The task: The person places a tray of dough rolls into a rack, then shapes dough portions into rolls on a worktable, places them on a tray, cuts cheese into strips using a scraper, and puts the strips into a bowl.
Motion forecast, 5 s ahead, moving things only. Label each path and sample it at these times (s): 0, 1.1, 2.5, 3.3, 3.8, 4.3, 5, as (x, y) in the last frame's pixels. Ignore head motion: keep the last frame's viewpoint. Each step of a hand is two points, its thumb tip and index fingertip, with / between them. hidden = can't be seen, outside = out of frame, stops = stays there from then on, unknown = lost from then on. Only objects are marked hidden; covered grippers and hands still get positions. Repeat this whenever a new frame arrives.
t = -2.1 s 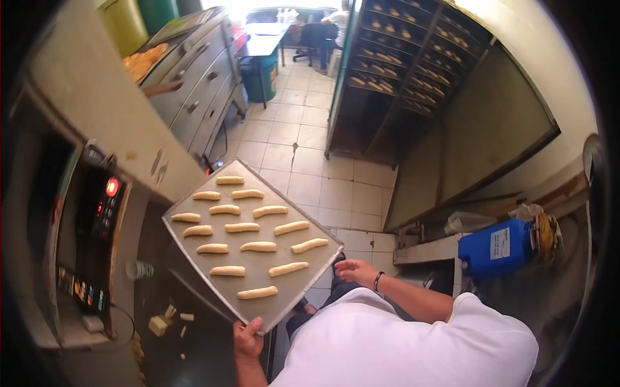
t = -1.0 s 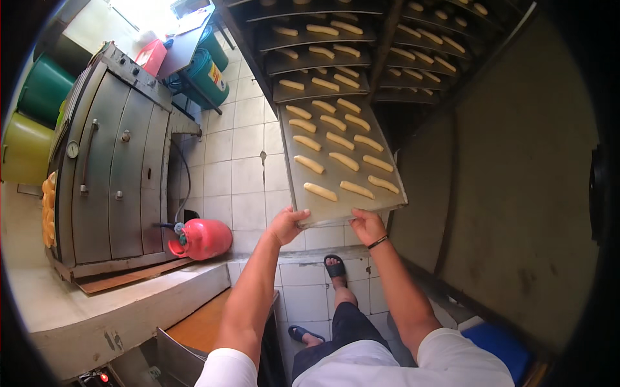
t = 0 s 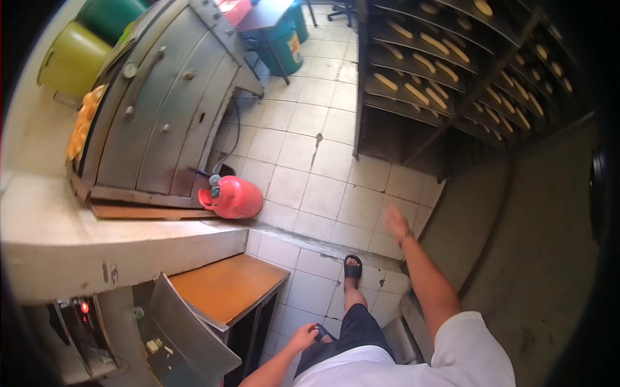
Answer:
dough portion: hidden hidden hidden outside outside (203, 386) outside
dough portion: hidden hidden hidden outside (180, 383) (200, 375) (198, 383)
left hand: (318, 331)/(316, 324) outside outside outside outside (217, 385)/(208, 380) outside
right hand: (387, 212)/(389, 205) (281, 348)/(273, 343) (196, 386)/(197, 386) (166, 384)/(165, 383) (197, 372)/(197, 372) (215, 381)/(203, 372) (194, 373)/(194, 368)

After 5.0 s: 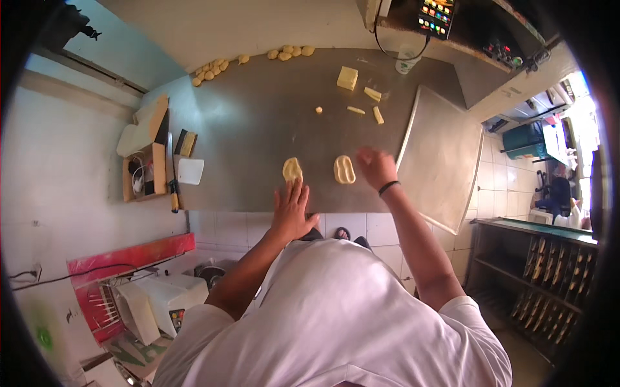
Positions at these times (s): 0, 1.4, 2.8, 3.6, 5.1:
cheese strip: (378, 115) (361, 131) (373, 122) stops
left hand: (316, 215)/(305, 186) (351, 124)/(354, 122) (336, 155)/(340, 156) (328, 190)/(331, 191) (318, 151)/(315, 142)
right hand: (356, 158)/(361, 155) (367, 135)/(363, 137) (364, 147)/(363, 137) (338, 192)/(334, 186) (332, 156)/(332, 149)

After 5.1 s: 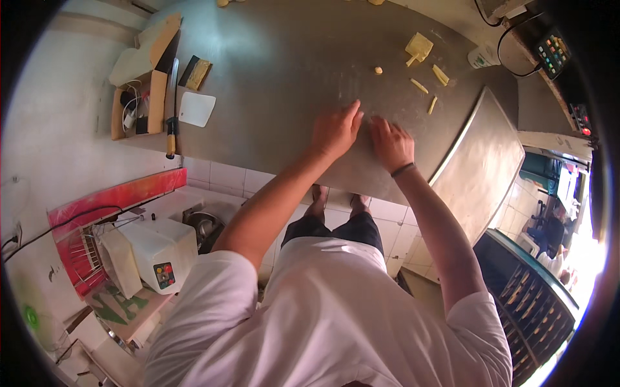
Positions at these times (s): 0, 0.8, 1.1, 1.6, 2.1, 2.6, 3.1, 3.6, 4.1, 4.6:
dough portion: hidden hidden (323, 123) (319, 162) (454, 152) (504, 130) stops
dough portion: hidden hidden (390, 143) (380, 180) (475, 158) (514, 152) stops
dough portion: (218, 2) (218, 2) (218, 2) (218, 2) (218, 2) (218, 2) (218, 2) (218, 2) (216, 1) (295, 53)
dough portion: outside outside outside outside outside outside outside outside (325, 103) (356, 118)
left hand: (360, 115)/(360, 104) (340, 185)/(333, 154) (360, 110)/(351, 80) (318, 176)/(319, 151) (443, 146)/(443, 141) (488, 133)/(499, 127) (381, 151)/(388, 142) (243, 107)/(243, 95) (226, 12)/(220, 3) (288, 59)/(290, 55)
right hand: (375, 126)/(377, 118) (362, 194)/(379, 166) (378, 105)/(398, 86) (372, 194)/(382, 170) (480, 167)/(479, 162) (504, 168)/(511, 160) (443, 142)/(440, 133) (304, 4)/outside (338, 116)/(335, 110) (417, 154)/(412, 149)

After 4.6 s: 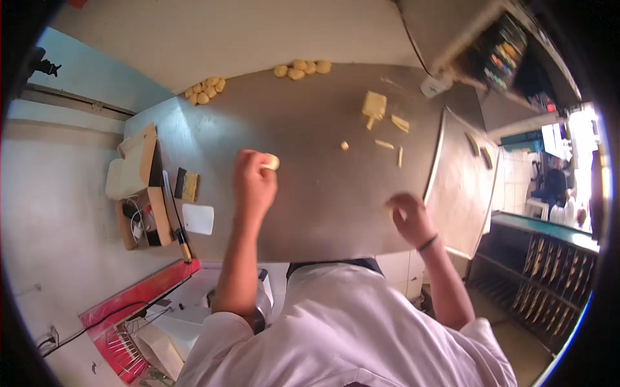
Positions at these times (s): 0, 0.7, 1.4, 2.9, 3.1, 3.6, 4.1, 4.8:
dough portion: (270, 163) (333, 209) (338, 219) (336, 219) (332, 218) hidden hidden (327, 186)
dough portion: (337, 197) (375, 201) (380, 209) (373, 210) (371, 208) (377, 218) (381, 206) (386, 192)
thin cheese strip: (385, 144) (385, 144) (385, 144) (376, 201) hidden hidden hidden hidden
left hand: (266, 165)/(267, 162) (348, 217)/(340, 196) (354, 252)/(346, 229) (335, 205)/(336, 200) (335, 205)/(336, 199) (350, 199)/(352, 191) (363, 199)/(358, 182) (351, 159)/(336, 134)
right hand: (397, 209)/(391, 206) (365, 225)/(365, 197) (391, 166)/(388, 158) (377, 198)/(370, 196) (373, 198)/(364, 195) (369, 195)/(366, 183) (363, 194)/(365, 178) (362, 168)/(377, 144)

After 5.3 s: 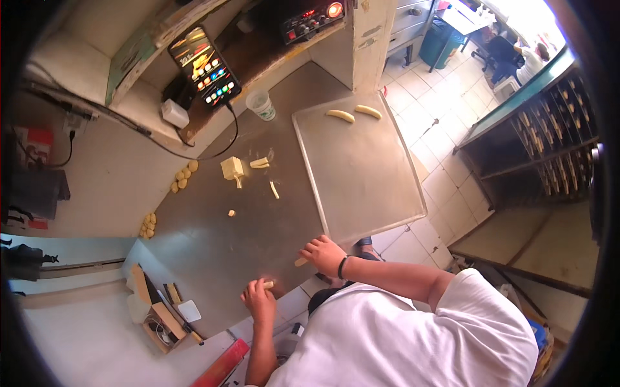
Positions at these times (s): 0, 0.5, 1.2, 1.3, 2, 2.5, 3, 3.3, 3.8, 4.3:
dough portion: (264, 286) (317, 125) (308, 124) stops
dough portion: (306, 258) (371, 128) stops
dough portion: hidden hidden hidden hidden hidden (154, 232) (251, 262) (246, 262) (240, 262) (253, 264)
dough portion: hidden hidden hidden (168, 194) (172, 191) (235, 266) (258, 246) (270, 236) (267, 236) (278, 246)
left hand: (266, 288)/(260, 278) (314, 131)/(318, 119) (288, 257)/(287, 249) (272, 267)/(269, 257) (183, 276)/(175, 269) (162, 238)/(159, 237) (246, 268)/(249, 265) (254, 264)/(246, 252) (251, 267)/(243, 258) (285, 281)/(264, 267)
right hand: (311, 261)/(301, 252) (373, 135)/(371, 128) (342, 219)/(335, 217) (307, 215)/(299, 211) (186, 186)/(180, 179) (261, 264)/(256, 260) (283, 243)/(282, 239) (276, 252)/(268, 241) (274, 257)/(267, 247) (298, 266)/(295, 256)

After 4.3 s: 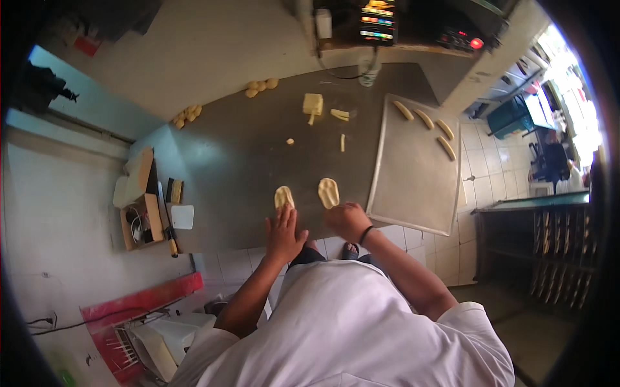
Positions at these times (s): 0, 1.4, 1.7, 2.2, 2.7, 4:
dough portion: (328, 193) (328, 193) (330, 194) (334, 196) hidden (339, 187)
cheese strip: (342, 143) (326, 184) hidden hidden hidden hidden
cheese strip: (311, 119) (286, 187) hidden hidden hidden hidden
left hand: (305, 231)/(293, 208) (280, 191)/(279, 191) (282, 195)/(282, 189) (286, 210)/(289, 202) (304, 177)/(302, 171) (304, 181)/(291, 163)
right hand: (329, 222)/(329, 212) (334, 189)/(332, 187) (329, 185)/(323, 181) (344, 203)/(338, 195) (320, 184)/(319, 180) (313, 187)/(318, 163)

